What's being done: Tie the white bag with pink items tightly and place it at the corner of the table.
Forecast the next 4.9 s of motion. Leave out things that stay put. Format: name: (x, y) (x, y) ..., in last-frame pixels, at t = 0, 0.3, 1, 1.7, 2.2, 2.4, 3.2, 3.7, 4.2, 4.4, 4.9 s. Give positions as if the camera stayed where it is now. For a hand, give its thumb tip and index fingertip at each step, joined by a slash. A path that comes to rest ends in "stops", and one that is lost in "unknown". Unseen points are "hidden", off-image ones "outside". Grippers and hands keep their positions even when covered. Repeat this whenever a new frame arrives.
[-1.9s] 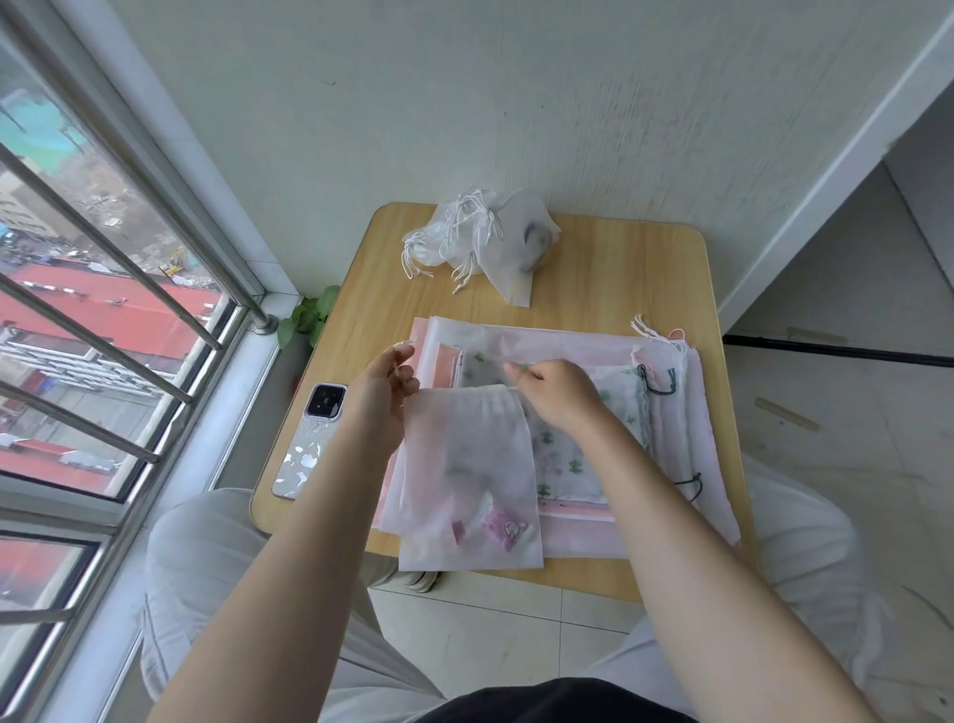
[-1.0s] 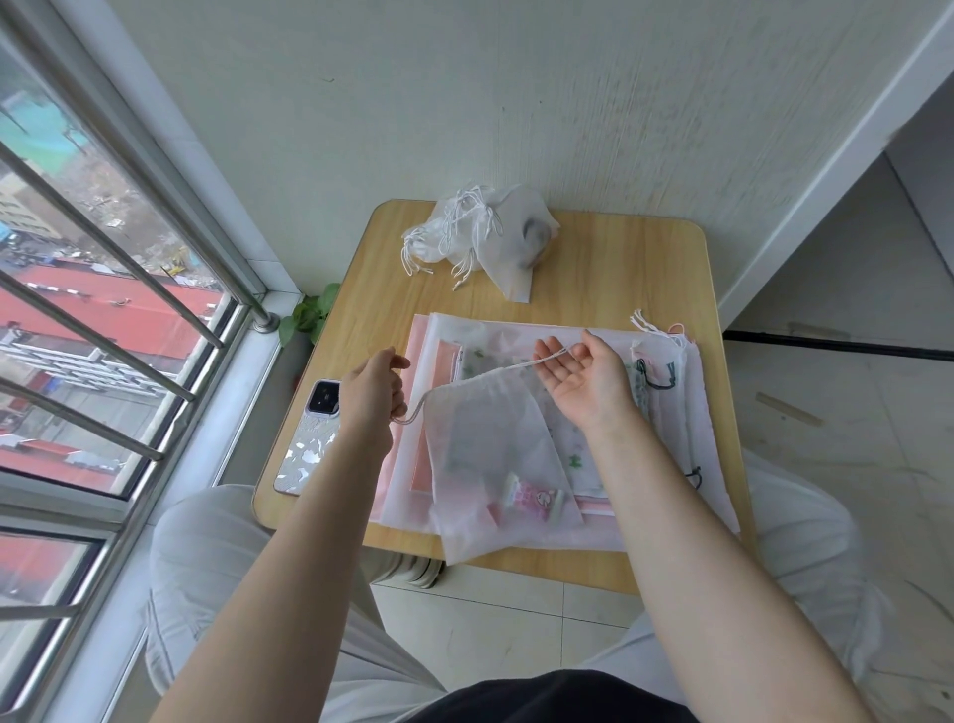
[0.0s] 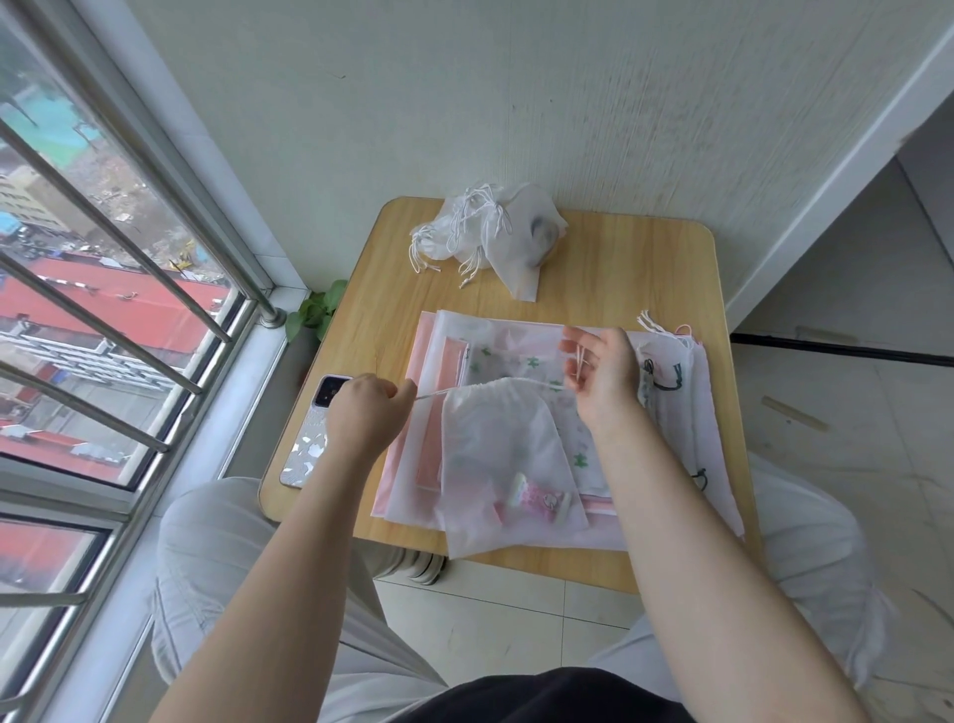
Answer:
left hand: (402, 387)/(382, 417) (405, 390)/(394, 411) (447, 357)/(442, 357) (511, 369)/(504, 385) (517, 377)/(513, 394) (498, 363)/(493, 392) (487, 385)/(493, 366) (488, 381)/(488, 367) (479, 360)/(481, 376) (475, 359)/(481, 371) (471, 372)/(473, 390)
right hand: (593, 341)/(561, 335) (537, 368)/(556, 393) (553, 346)/(538, 333) (503, 383)/(524, 402) (494, 334)/(488, 348) (498, 344)/(511, 375) (503, 379)/(503, 364) (492, 388)/(493, 369) (538, 361)/(541, 349) (560, 357)/(543, 344) (555, 320)/(548, 342)

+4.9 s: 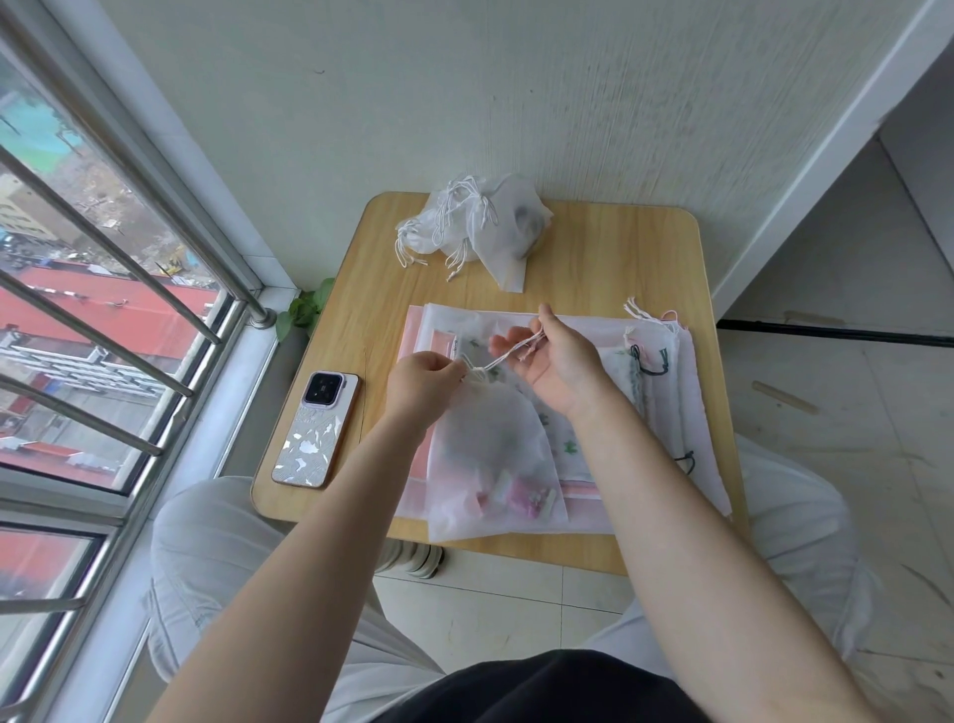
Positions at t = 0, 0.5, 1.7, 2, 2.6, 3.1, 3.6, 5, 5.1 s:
white drawstring bag with pink items: (493, 458) (490, 465) (497, 460) (500, 463) (499, 469) (508, 469) stops
left hand: (460, 363)/(461, 381) (434, 381)/(430, 393) (460, 370)/(466, 395) (476, 359)/(491, 370) (484, 379)/(480, 401) (472, 369)/(482, 384) (477, 370)/(475, 380) (488, 378)/(474, 374) (489, 377)/(464, 361)
right hand: (540, 309)/(534, 330) (495, 395)/(498, 387) (498, 378)/(503, 379) (489, 380)/(498, 382) (483, 346)/(494, 371) (480, 379)/(474, 369) (482, 384)/(493, 372) (489, 371)/(486, 378) (487, 372)/(490, 384)

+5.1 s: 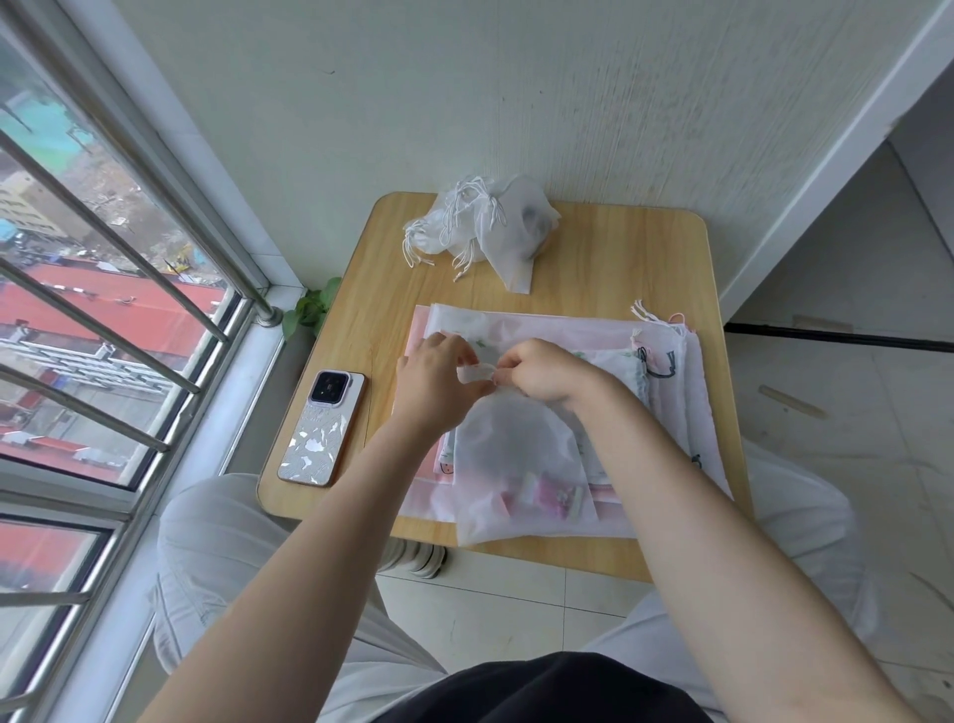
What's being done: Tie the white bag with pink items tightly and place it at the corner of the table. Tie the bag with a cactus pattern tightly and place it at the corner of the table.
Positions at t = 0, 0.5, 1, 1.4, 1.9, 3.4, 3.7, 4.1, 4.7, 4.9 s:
white drawstring bag with pink items: (517, 465) (502, 458) (501, 453) (500, 443) (501, 439) (492, 214) (495, 227) stops
cactus-pattern drawstring bag: (575, 428) (575, 428) (575, 428) (575, 428) (575, 428) (575, 428) (575, 428) (543, 424) (494, 451) (499, 448)
left hand: (495, 378)/(470, 362) (500, 371)/(487, 375) (477, 360)/(485, 370) (459, 366)/(457, 376) (501, 372)/(489, 347) (479, 217)/(476, 202) (503, 366)/(504, 338) (478, 348)/(496, 339) (460, 421)/(445, 410) (457, 395)/(448, 397)
right hand: (493, 373)/(496, 384) (497, 369)/(503, 380) (498, 371)/(490, 366) (522, 359)/(523, 357) (501, 330)/(504, 329) (499, 238)/(511, 225) (545, 345)/(540, 345) (564, 356)/(545, 350) (506, 354)/(495, 351) (558, 351)/(573, 331)

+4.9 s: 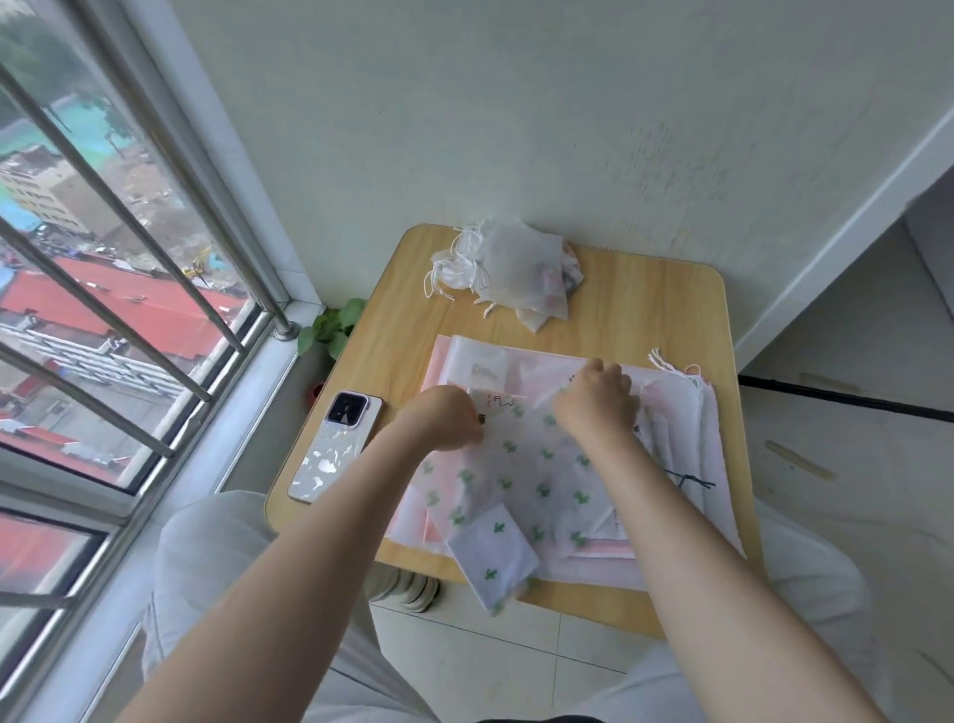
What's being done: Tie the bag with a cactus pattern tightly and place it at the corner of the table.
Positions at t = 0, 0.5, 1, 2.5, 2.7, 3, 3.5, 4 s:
cactus-pattern drawstring bag: (511, 484) (511, 498) (477, 523) (480, 519) (471, 514) (463, 521) (481, 536) (484, 530)
left hand: (474, 428)/(464, 429) (479, 403)/(483, 421) (440, 388)/(437, 412) (381, 378)/(364, 394) (373, 360)/(377, 376) (386, 359)/(392, 349) (404, 374)/(405, 355) (486, 389)/(472, 398)
right hand: (577, 393)/(592, 374) (533, 386)/(513, 386) (458, 406)/(442, 409) (565, 390)/(581, 407) (573, 386)/(566, 414) (559, 397)/(569, 405) (574, 374)/(577, 390) (517, 403)/(543, 409)

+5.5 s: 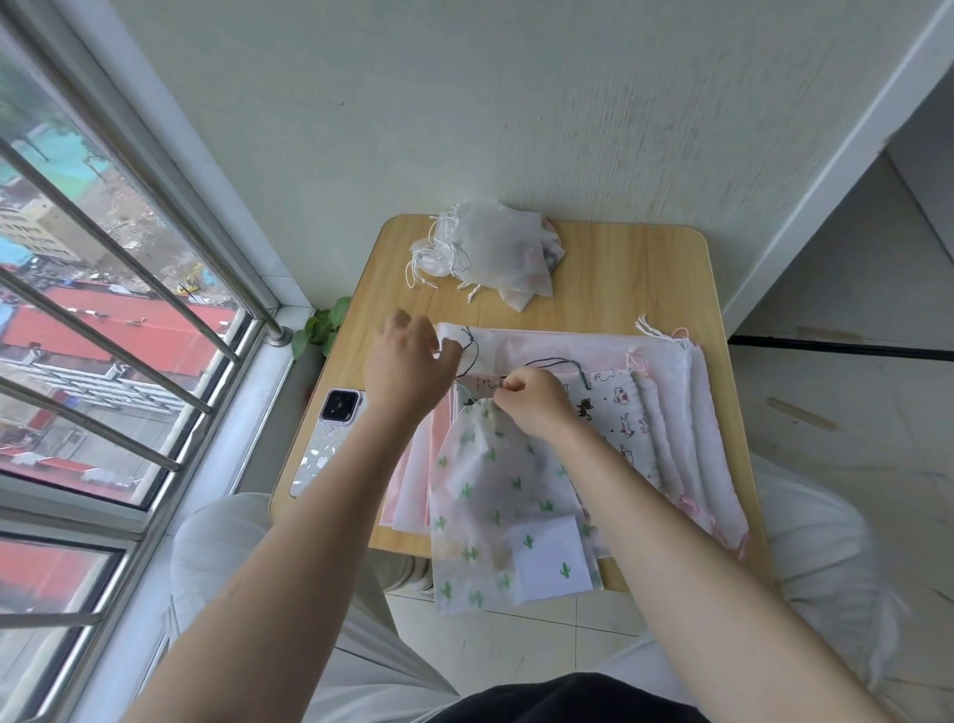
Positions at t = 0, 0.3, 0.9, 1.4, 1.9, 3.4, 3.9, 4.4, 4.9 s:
cactus-pattern drawstring bag: (502, 505) (494, 499) (499, 502) (494, 497) stops
left hand: (442, 342)/(429, 354) (478, 375)/(453, 404) (501, 362)/(510, 376) (482, 357)/(493, 368) (491, 360)/(493, 369) (480, 346)/(486, 355) (471, 353)/(476, 363) (456, 360)/(463, 370) (437, 380)/(438, 392)
right hand: (505, 397)/(511, 405) (491, 379)/(493, 388) (499, 339)/(498, 348) (534, 347)/(552, 376) (493, 372)/(498, 395) (501, 362)/(497, 363) (562, 308)/(573, 332) (505, 378)/(520, 386) (503, 378)/(501, 382)

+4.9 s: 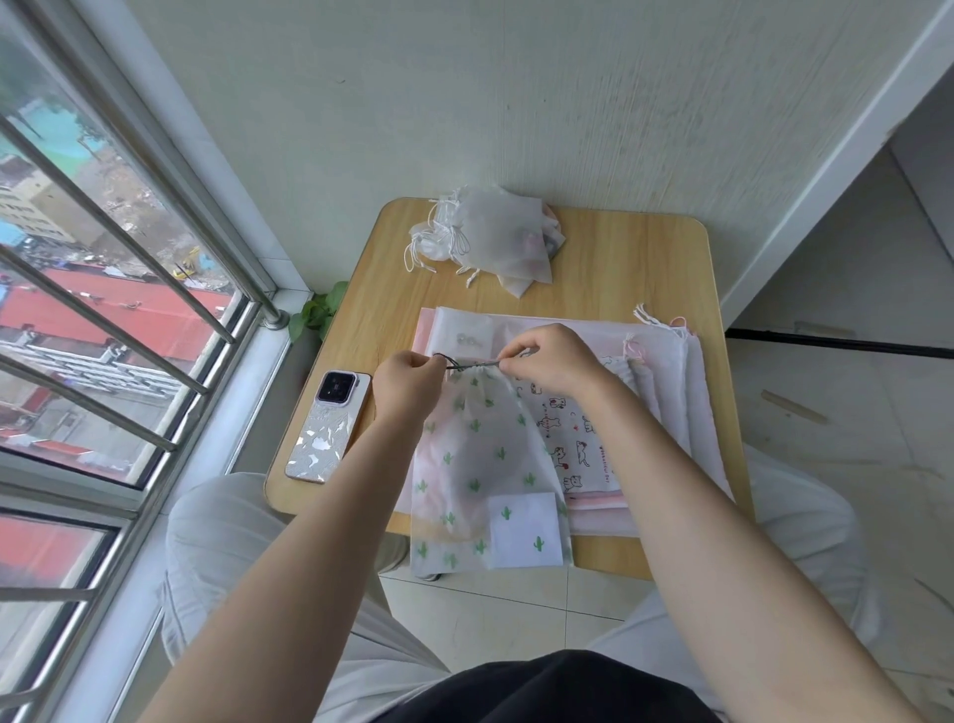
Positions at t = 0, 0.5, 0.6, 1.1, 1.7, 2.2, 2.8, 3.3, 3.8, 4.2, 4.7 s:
cactus-pattern drawstring bag: (486, 473) (485, 476) (486, 476) (485, 480) (485, 482) (485, 483) (492, 484) (495, 489) (507, 484) (505, 484) (501, 480)
left hand: (434, 363)/(435, 375) (482, 350)/(484, 350) (473, 349)/(460, 368) (489, 345)/(505, 354) (489, 354)/(493, 370) (483, 344)/(497, 367) (470, 354)/(482, 362) (490, 359)/(482, 356) (486, 349)/(490, 364) (493, 370)/(491, 368) (494, 361)/(492, 364)
right hand: (500, 362)/(498, 366) (498, 370)/(501, 369) (502, 368)/(504, 369) (501, 372)/(512, 376) (489, 329)/(504, 340) (495, 342)/(484, 335) (502, 354)/(505, 355) (498, 377)/(501, 362) (496, 365)/(499, 355) (497, 360)/(497, 352) (500, 358)/(492, 352)

